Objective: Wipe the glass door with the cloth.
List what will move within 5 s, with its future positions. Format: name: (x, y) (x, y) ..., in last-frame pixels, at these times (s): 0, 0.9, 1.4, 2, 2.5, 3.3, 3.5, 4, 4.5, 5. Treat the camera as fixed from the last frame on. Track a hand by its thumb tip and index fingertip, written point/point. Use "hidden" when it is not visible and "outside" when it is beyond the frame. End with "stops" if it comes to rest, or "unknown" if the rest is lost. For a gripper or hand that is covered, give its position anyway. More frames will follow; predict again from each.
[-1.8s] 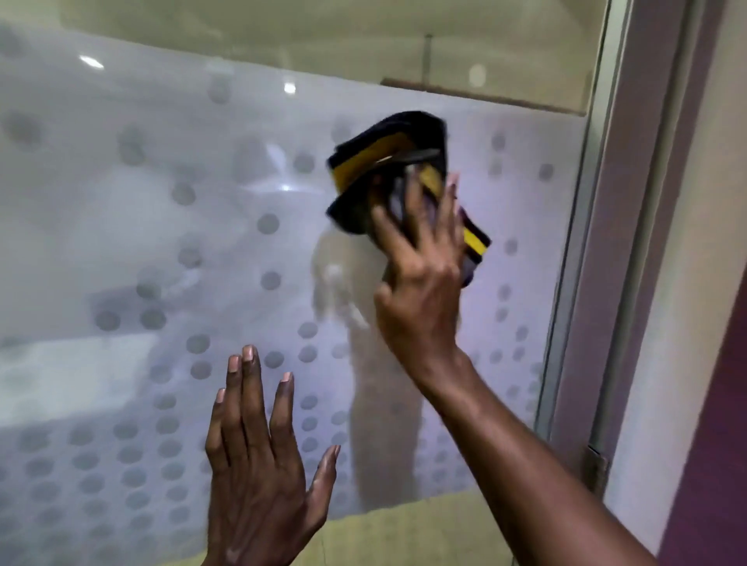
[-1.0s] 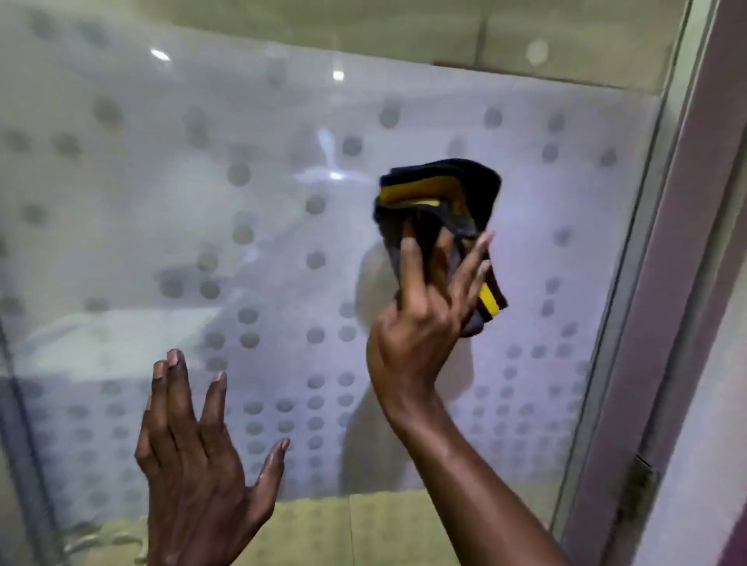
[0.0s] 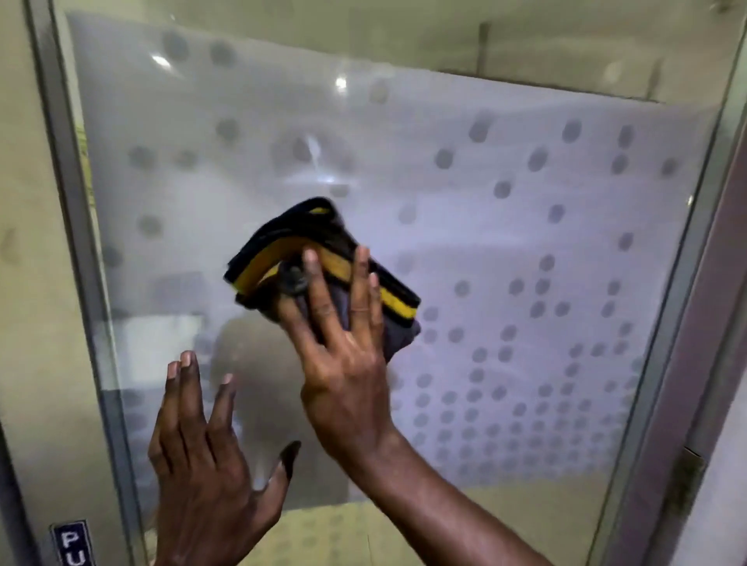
grey and yellow cloth with black trim: (321, 278) (382, 140) (265, 365) (639, 305) (378, 368) (582, 295) (350, 305) (568, 245) (483, 176) (288, 267)
left hand: (289, 438)/(215, 371) (269, 437)/(178, 363) (251, 459)/(155, 390) (288, 459)/(204, 393) (254, 482)/(185, 410) (277, 477)/(208, 397) (284, 471)/(213, 400) (305, 448)/(230, 380) stops
right hand: (337, 341)/(291, 286) (342, 235)/(353, 145) (269, 413)/(233, 370) (594, 373)/(627, 321) (360, 448)/(358, 370) (526, 351)/(563, 297) (344, 382)/(334, 320) (550, 329)/(554, 264) (435, 248)/(457, 181) (315, 312)/(279, 268)

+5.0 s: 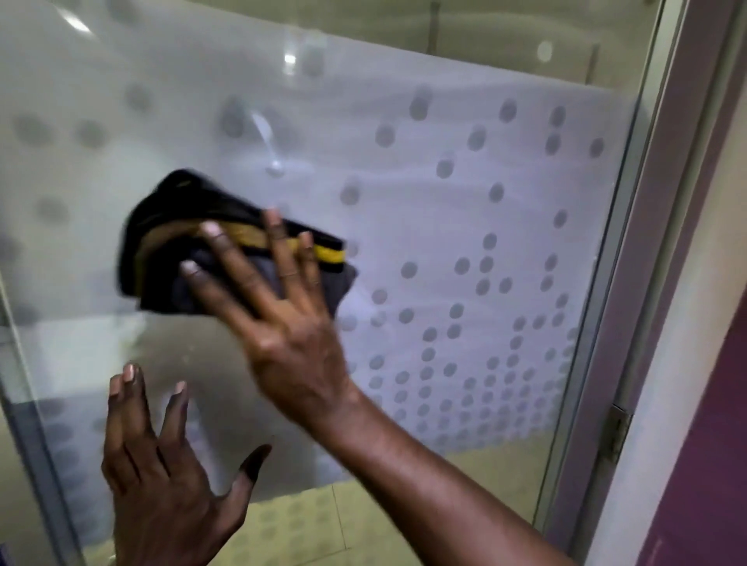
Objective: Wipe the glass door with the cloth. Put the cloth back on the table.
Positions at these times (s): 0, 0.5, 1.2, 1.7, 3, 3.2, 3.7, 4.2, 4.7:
grey and yellow cloth with black trim: (228, 254) (611, 168) (206, 276) (239, 448) hidden hidden hidden hidden hidden
left hand: (262, 438)/(175, 382) (269, 426)/(191, 364) (233, 455)/(156, 387) (195, 523)/(136, 464) unknown
right hand: (260, 301)/(217, 256) (573, 223)/(607, 166) (243, 331)/(171, 288) (285, 528)/(214, 456) outside unknown

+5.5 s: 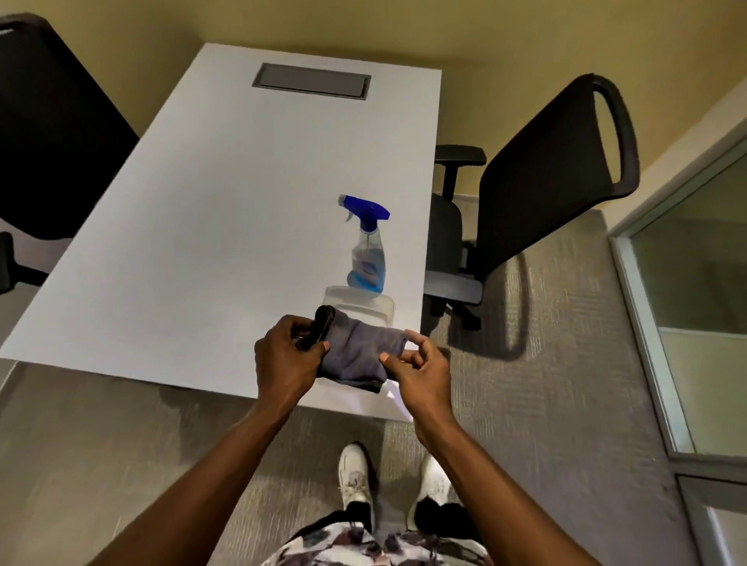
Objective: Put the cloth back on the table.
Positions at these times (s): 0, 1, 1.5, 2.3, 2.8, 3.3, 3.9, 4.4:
spray bottle with blue nozzle: (368, 249) (368, 249) (368, 249) (372, 230) (356, 296) (355, 302) stops
left hand: (324, 343)/(310, 327) (325, 354)/(325, 341) (321, 363)/(299, 343) (311, 363)/(303, 360) (315, 362)/(303, 359) (312, 363)/(302, 357) (314, 363)/(302, 357) (330, 359)/(317, 347)
right hand: (384, 356)/(401, 333) (363, 361)/(378, 332) (376, 290)/(402, 266) (367, 228)/(388, 210) (354, 297)/(370, 278) (358, 304)/(370, 287) (353, 308)/(365, 291) (399, 361)/(413, 336)

